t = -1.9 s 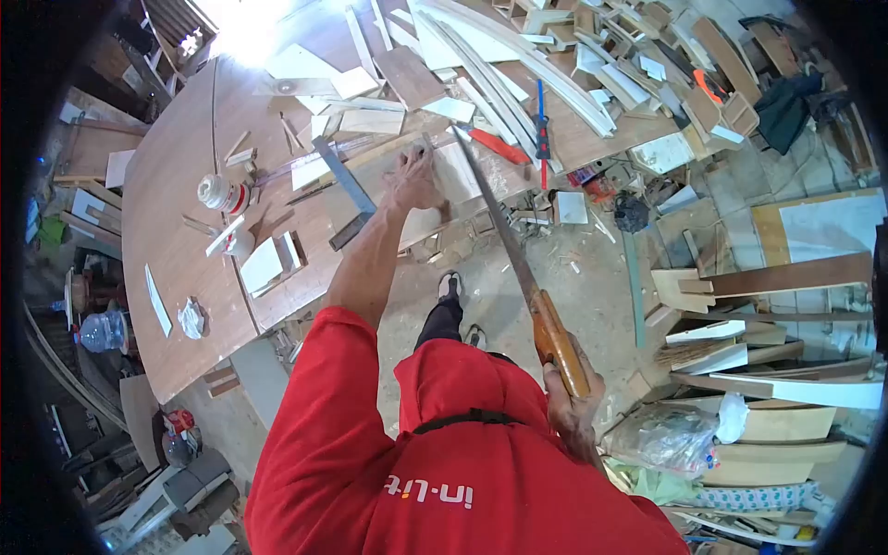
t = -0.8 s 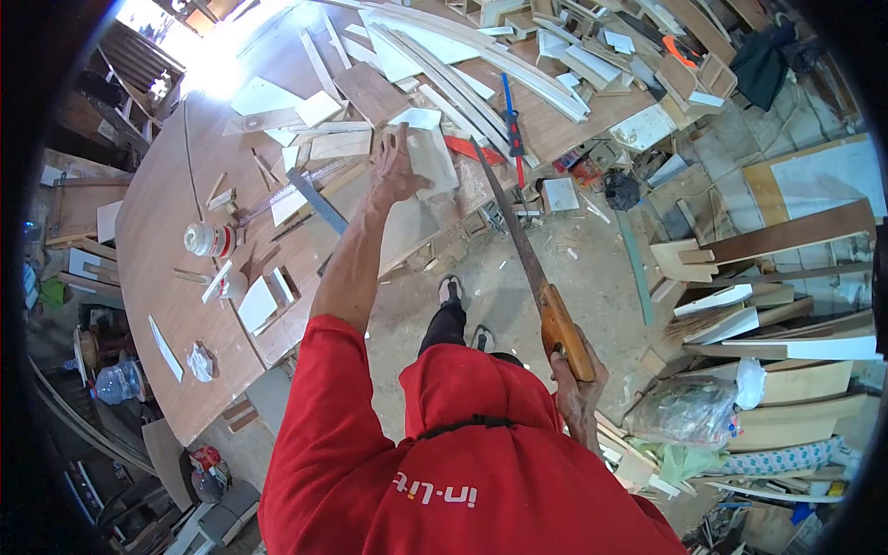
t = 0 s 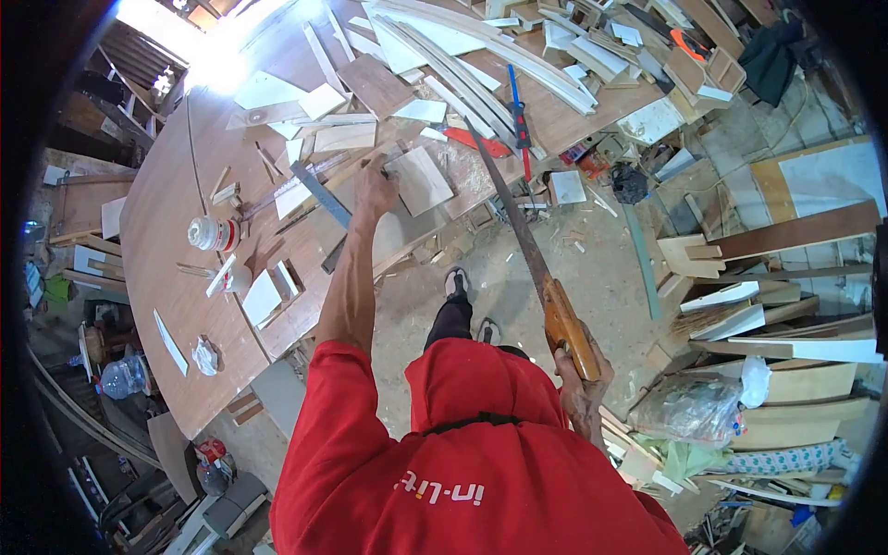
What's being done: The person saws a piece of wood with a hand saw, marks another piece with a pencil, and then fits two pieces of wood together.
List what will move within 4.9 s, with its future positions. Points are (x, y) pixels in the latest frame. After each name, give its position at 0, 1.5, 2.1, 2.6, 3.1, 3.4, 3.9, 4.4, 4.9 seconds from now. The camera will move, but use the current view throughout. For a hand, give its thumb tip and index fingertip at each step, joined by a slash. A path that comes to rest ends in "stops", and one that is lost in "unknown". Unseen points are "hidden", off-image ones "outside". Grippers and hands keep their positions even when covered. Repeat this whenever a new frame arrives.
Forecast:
hand saw with wooden handle: (541, 275) (491, 278) (484, 270) (489, 275) (479, 261) stops
left hand: (393, 178)/(386, 160) (426, 213)/(403, 165) (426, 211)/(407, 177) (426, 211)/(406, 191) (425, 207)/(404, 193) stops
right hand: (562, 352)/(578, 319) (524, 344)/(529, 306) (515, 339)/(520, 300) (522, 343)/(525, 302) (516, 330)/(518, 291) (517, 329)/(520, 286) (514, 320)/(514, 282) (515, 329)/(511, 292) (513, 330)/(511, 292)

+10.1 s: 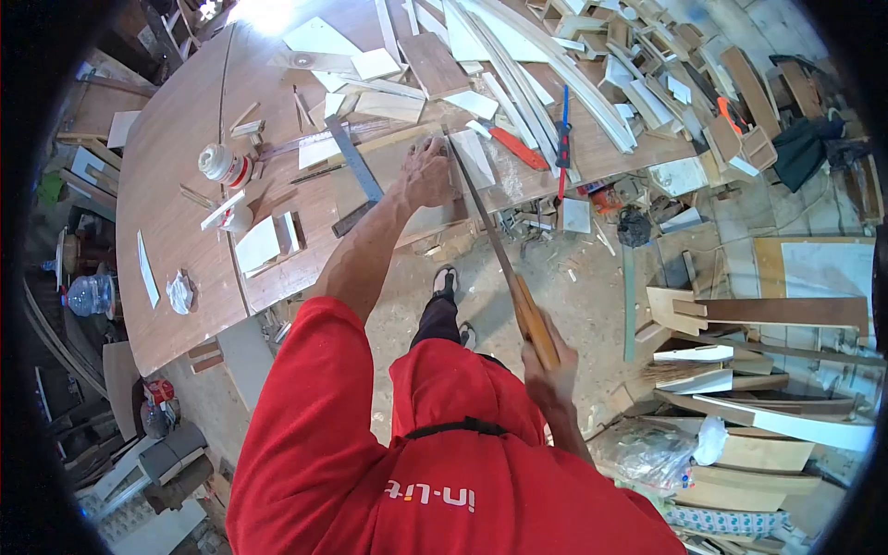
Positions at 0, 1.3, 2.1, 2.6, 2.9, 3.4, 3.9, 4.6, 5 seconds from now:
hand saw with wooden handle: (511, 275) (509, 280) (511, 282) (515, 287) (514, 283) (512, 276) (521, 282) (534, 301) (530, 299)
left hand: (454, 191)/(439, 172) (452, 190)/(437, 173) (453, 192)/(439, 166) (452, 191)/(437, 168) (453, 193)/(437, 170) (449, 194)/(439, 171) (452, 193)/(439, 168) (453, 199)/(445, 166) (451, 194)/(441, 133)
right hand: (531, 347)/(535, 307) (528, 348)/(534, 308) (531, 356)/(537, 314) (534, 360)/(538, 321) (535, 356)/(539, 319) (533, 344)/(541, 304) (540, 359)/(546, 317) (556, 380)/(566, 339) (549, 374)/(562, 334)

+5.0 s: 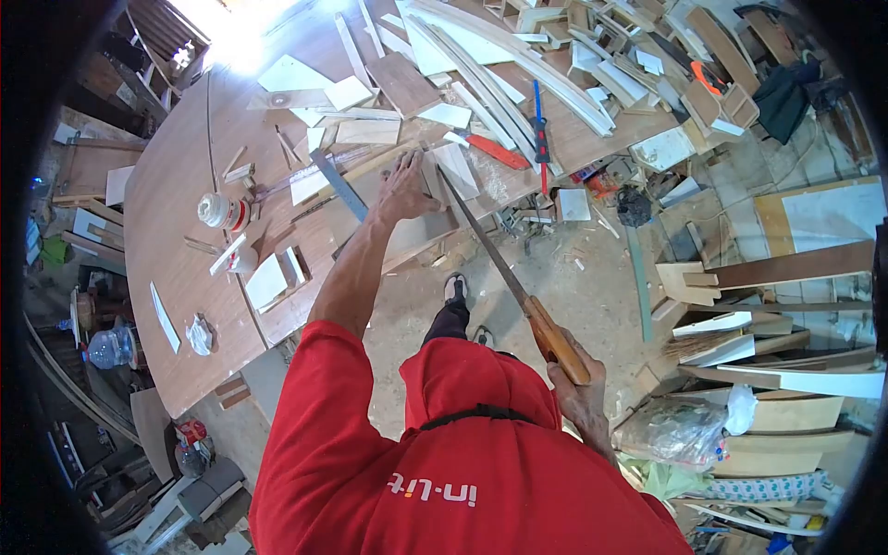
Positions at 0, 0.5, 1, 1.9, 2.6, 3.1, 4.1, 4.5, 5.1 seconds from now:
hand saw with wooden handle: (524, 298) (525, 289) (526, 295) (569, 283) (528, 272) (513, 273) (507, 278) (497, 272) (494, 266)
small plywood piece with one white face: (450, 173) (432, 146) (424, 128) (433, 173) (438, 182) stops
left hand: (438, 208)/(420, 150) (434, 167)/(409, 135) (409, 146)/(406, 140) (431, 194)/(421, 170) (434, 210)/(416, 178) (436, 214)/(415, 167) (446, 214)/(422, 169) stops
right hand: (552, 368)/(561, 328) (561, 362)/(562, 327) (559, 366)/(565, 335) (589, 361)/(600, 328) (556, 343)/(564, 306) (541, 342)/(545, 308) (538, 345)/(543, 307) (526, 345)/(531, 306) (532, 342)/(534, 302)

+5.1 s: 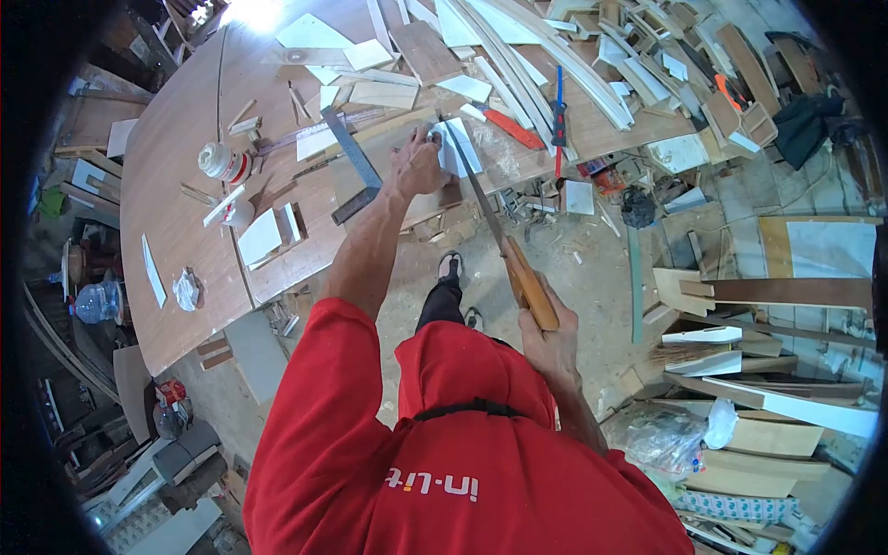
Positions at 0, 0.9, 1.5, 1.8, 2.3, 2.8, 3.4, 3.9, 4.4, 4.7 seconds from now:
hand saw with wooden handle: (502, 240) (518, 263) (521, 243) (526, 249) (528, 255) (522, 238) (519, 216) (521, 215) (517, 206) (603, 162)
small plywood piece with one white face: (455, 147) (455, 146) (454, 147) (460, 145) (460, 142) (457, 140) (442, 122) (442, 122) (436, 85) (427, 106)
left hand: (449, 181)/(439, 137) (453, 180)/(438, 137) (447, 178)/(436, 131) (449, 178)/(432, 116) (448, 176)/(433, 114) (449, 170)/(427, 114) (324, 179)/(314, 178) (389, 136)/(369, 119) (422, 100)/(420, 102) (412, 137)/(416, 118)
right hand: (533, 323)/(539, 282) (543, 331)/(550, 289) (553, 320)/(558, 278) (552, 329)/(559, 287) (554, 335)/(559, 290) (544, 313)/(553, 273) (548, 286)/(554, 253) (547, 290)/(552, 259) (540, 294)/(551, 255) (608, 270)/(610, 264)

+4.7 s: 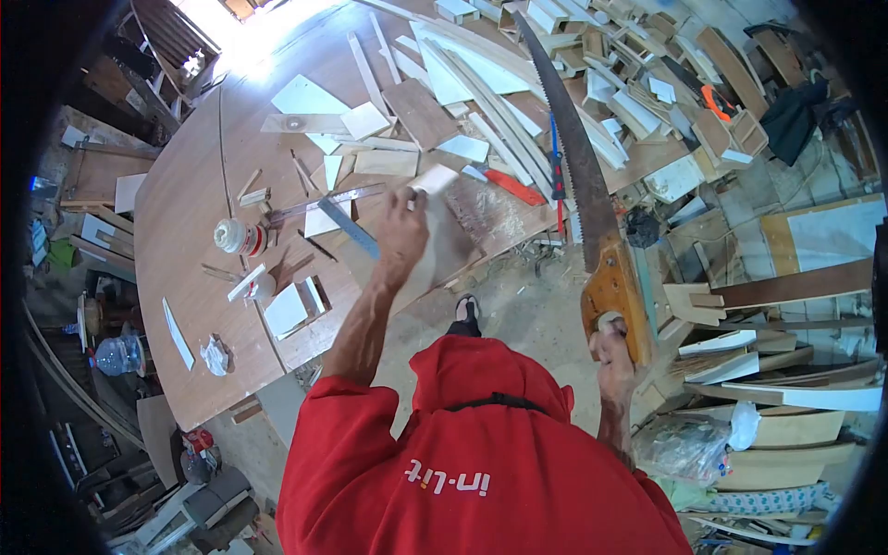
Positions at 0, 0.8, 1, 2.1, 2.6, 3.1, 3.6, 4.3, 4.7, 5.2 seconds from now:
hand saw with wooden handle: (599, 229) (532, 227) (526, 209) (509, 145) (487, 141) (483, 138) (480, 147) stops
small plywood piece with one white face: (430, 186) (452, 218) (448, 214) (477, 226) (445, 220) (436, 220) (448, 241) (447, 221) (447, 223) (459, 224)
blue and red mini hacksaw: (558, 173) (558, 173) (558, 173) (558, 173) (558, 173) (558, 173) (558, 173) (549, 176) (557, 176) (507, 187)
left hand: (419, 210)/(421, 192) (448, 247)/(425, 215) (445, 234)/(438, 222) (463, 236)/(471, 230) (436, 231)/(445, 214) (426, 228)/(427, 223) (443, 272)/(443, 264) (433, 239)/(428, 228) (435, 239)/(418, 213) (460, 246)/(432, 217)
right hand: (609, 330)/(611, 323) (556, 308)/(566, 279) (548, 286)/(560, 260) (519, 206)/(539, 184) (492, 206)/(502, 167) (487, 217)/(484, 180) (541, 204)/(574, 197) (538, 193)/(562, 197) (556, 206)/(562, 211) (507, 215)/(509, 217)

